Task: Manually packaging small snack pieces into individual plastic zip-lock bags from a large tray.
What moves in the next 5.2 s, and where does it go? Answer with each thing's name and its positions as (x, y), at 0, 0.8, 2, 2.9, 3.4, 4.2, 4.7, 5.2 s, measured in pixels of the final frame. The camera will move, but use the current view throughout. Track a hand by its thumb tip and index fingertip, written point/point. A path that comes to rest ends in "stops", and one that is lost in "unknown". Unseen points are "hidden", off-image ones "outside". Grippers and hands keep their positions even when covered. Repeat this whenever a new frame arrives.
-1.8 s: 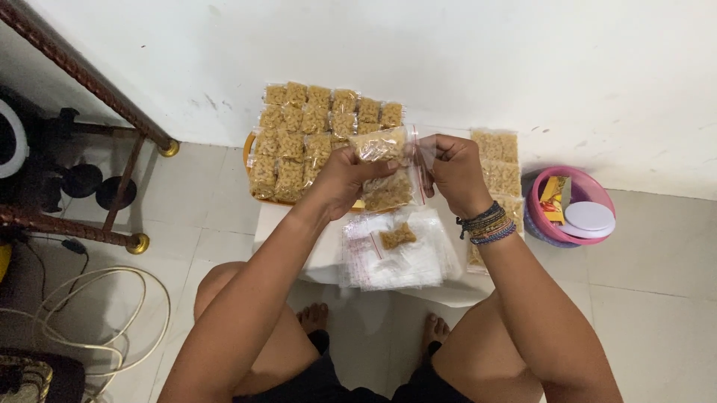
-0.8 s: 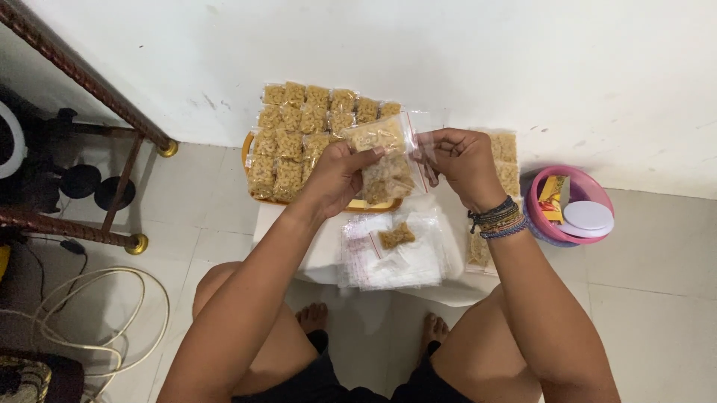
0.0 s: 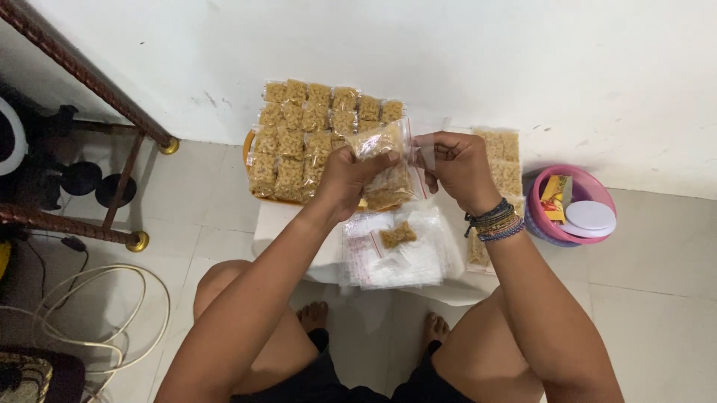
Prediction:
filled zip-lock bag of snack packets: (384, 165) (383, 163) (394, 147) (403, 143) (407, 143) (402, 180) (412, 184) (415, 192)
left hand: (391, 157)/(380, 156) (390, 159)/(378, 156) (395, 151)/(386, 154) (408, 177)/(397, 161) (395, 159)/(386, 143) (396, 157)/(392, 149) (403, 164)/(399, 152) (399, 165)/(399, 154)
right hand: (415, 158)/(415, 143) (415, 160)/(414, 149) (422, 133)/(413, 132) (427, 130)/(421, 129) (434, 129)/(427, 126) (429, 162)/(425, 150) (445, 160)/(436, 149) (461, 168)/(443, 152)

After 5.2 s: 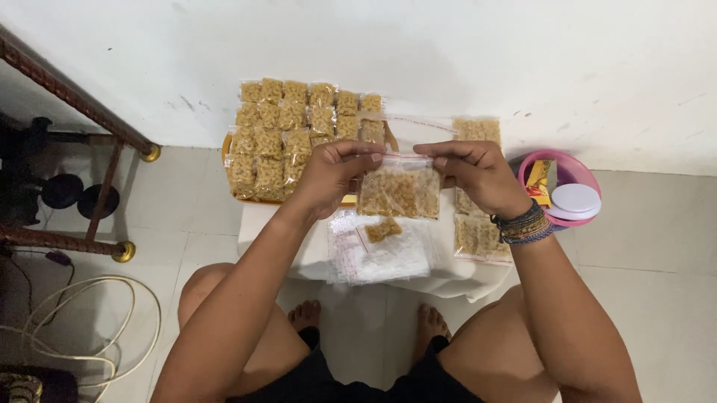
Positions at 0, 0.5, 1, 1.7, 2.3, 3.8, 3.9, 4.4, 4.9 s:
filled zip-lock bag of snack packets: (399, 187) (408, 189) (409, 189) (403, 190) (405, 183) (407, 148) (404, 147) (393, 160) (390, 166)
left hand: (380, 161)/(380, 150) (369, 158)/(380, 145) (361, 160)/(370, 155) (356, 150)/(367, 148) (388, 167)/(389, 162) (379, 183)/(386, 155) (386, 171)/(384, 154) (376, 175)/(366, 163) (386, 176)/(374, 162)
right hand: (443, 159)/(425, 145) (460, 160)/(438, 147) (465, 164)/(446, 165) (461, 166)/(447, 174) (461, 164)/(451, 174) (452, 138)/(439, 147) (448, 140)/(433, 148) (420, 161)/(427, 171) (413, 155)/(425, 169)

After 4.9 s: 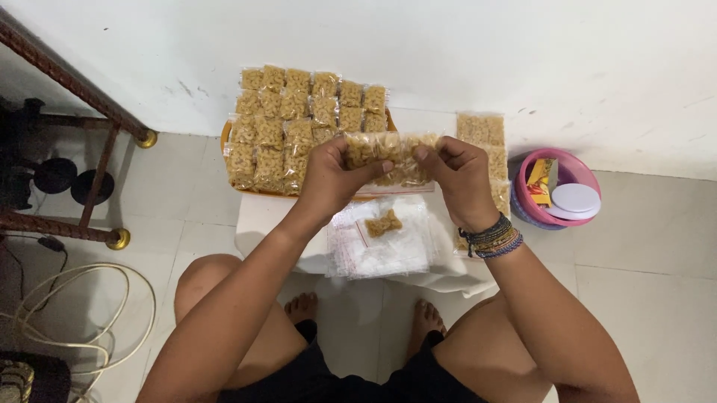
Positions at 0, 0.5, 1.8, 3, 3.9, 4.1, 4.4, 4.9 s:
filled zip-lock bag of snack packets: (391, 159) (395, 162) (395, 155) (408, 155) (524, 118) (513, 120) (497, 116) (488, 125)
left hand: (387, 168)/(375, 154) (386, 166)/(378, 155) (391, 177)/(383, 156) (395, 162)/(365, 172) (405, 162)/(404, 146) (417, 168)/(412, 150) (434, 181)/(430, 159) (437, 190)/(437, 169)
right hand: (415, 148)/(427, 163) (412, 158)/(431, 169) (414, 166)/(436, 166) (432, 156)/(444, 154) (549, 122)/(565, 117) (533, 121)/(549, 115) (514, 120)/(526, 114) (504, 125)/(514, 117)

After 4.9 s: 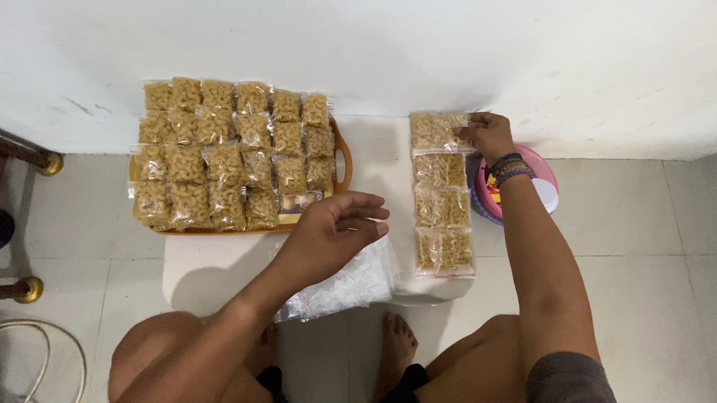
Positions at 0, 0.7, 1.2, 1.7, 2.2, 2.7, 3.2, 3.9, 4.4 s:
clear zip-lock bag: hidden hidden hidden hidden hidden (356, 249) (363, 231) (354, 198) (304, 155)
small narrow snack packet: (339, 253) (339, 253) (339, 253) (339, 253) (344, 255) (350, 257) (341, 269) (321, 295) (321, 295)
left hand: (381, 232)/(382, 203) (378, 232)/(377, 202) (370, 227)/(370, 200) (347, 228)/(352, 213) (362, 282)/(362, 264) (361, 294)/(356, 276) (361, 298)/(354, 280) (322, 196)/(325, 186) (279, 147)/(274, 156)
right hand: (456, 129)/(465, 119) (453, 122)/(469, 109) (416, 145)/(432, 118) (402, 193)/(399, 176) (351, 218)/(355, 204) (346, 223)/(346, 224) (367, 186)/(371, 182) (367, 163)/(370, 127) (349, 166)/(351, 145)

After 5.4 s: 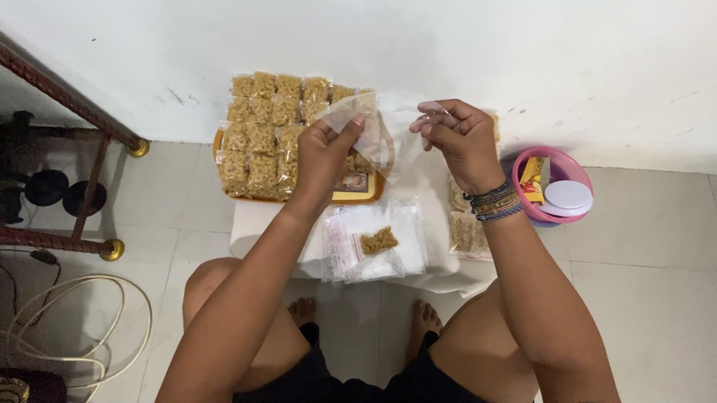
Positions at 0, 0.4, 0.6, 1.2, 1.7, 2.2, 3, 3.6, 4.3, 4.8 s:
clear zip-lock bag: (379, 129) (385, 126) (387, 137) (382, 135) (381, 139) (351, 116) (292, 102) (282, 108) (288, 90) (336, 108)
small square snack packet: hidden hidden hidden hidden hidden hidden hidden hidden (406, 102) (429, 130)
left hand: (358, 117)/(355, 131) (364, 133)/(352, 115) (369, 148)/(363, 134) (356, 140)/(359, 143) (364, 148)/(371, 131) (297, 93)/(333, 107) (275, 102)/(261, 95) (276, 104)/(262, 102) (282, 100)/(224, 58) (328, 118)/(304, 70)
right hand: (423, 128)/(424, 107) (429, 136)/(423, 118) (421, 138)/(421, 120) (425, 128)/(424, 110) (433, 116)/(415, 110) (401, 131)/(403, 109) (321, 170)/(308, 154) (285, 152)/(292, 137) (402, 111)/(413, 95) (432, 124)/(436, 113)

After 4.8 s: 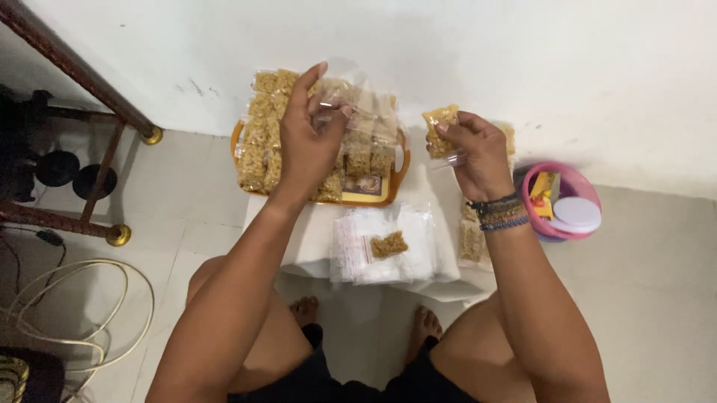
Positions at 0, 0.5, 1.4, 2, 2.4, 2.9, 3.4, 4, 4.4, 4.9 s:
clear zip-lock bag: (353, 106) (362, 117) (372, 125) (377, 123) (384, 140) (395, 152) (407, 142) (404, 142) (402, 140) (399, 150)
small square snack packet: (444, 134) (441, 143) (435, 145) (426, 145) (414, 156) (414, 158) (417, 150) (407, 161) (404, 161) (400, 170)
left hand: (345, 115)/(324, 66) (346, 118)/(332, 76) (362, 129)/(355, 104) (369, 136)/(362, 114) (385, 149)/(378, 131) (393, 152)/(394, 147) (398, 148)/(403, 161) (395, 152)/(397, 162) (394, 153)/(389, 166) (394, 157)/(395, 164)
right hand: (448, 129)/(452, 117) (441, 122)/(456, 131) (436, 139)/(443, 132) (442, 134)/(431, 123) (432, 146)/(418, 134) (422, 160)/(418, 132) (440, 142)/(432, 121) (423, 154)/(423, 129) (420, 153)/(424, 139) (416, 161)/(417, 149)

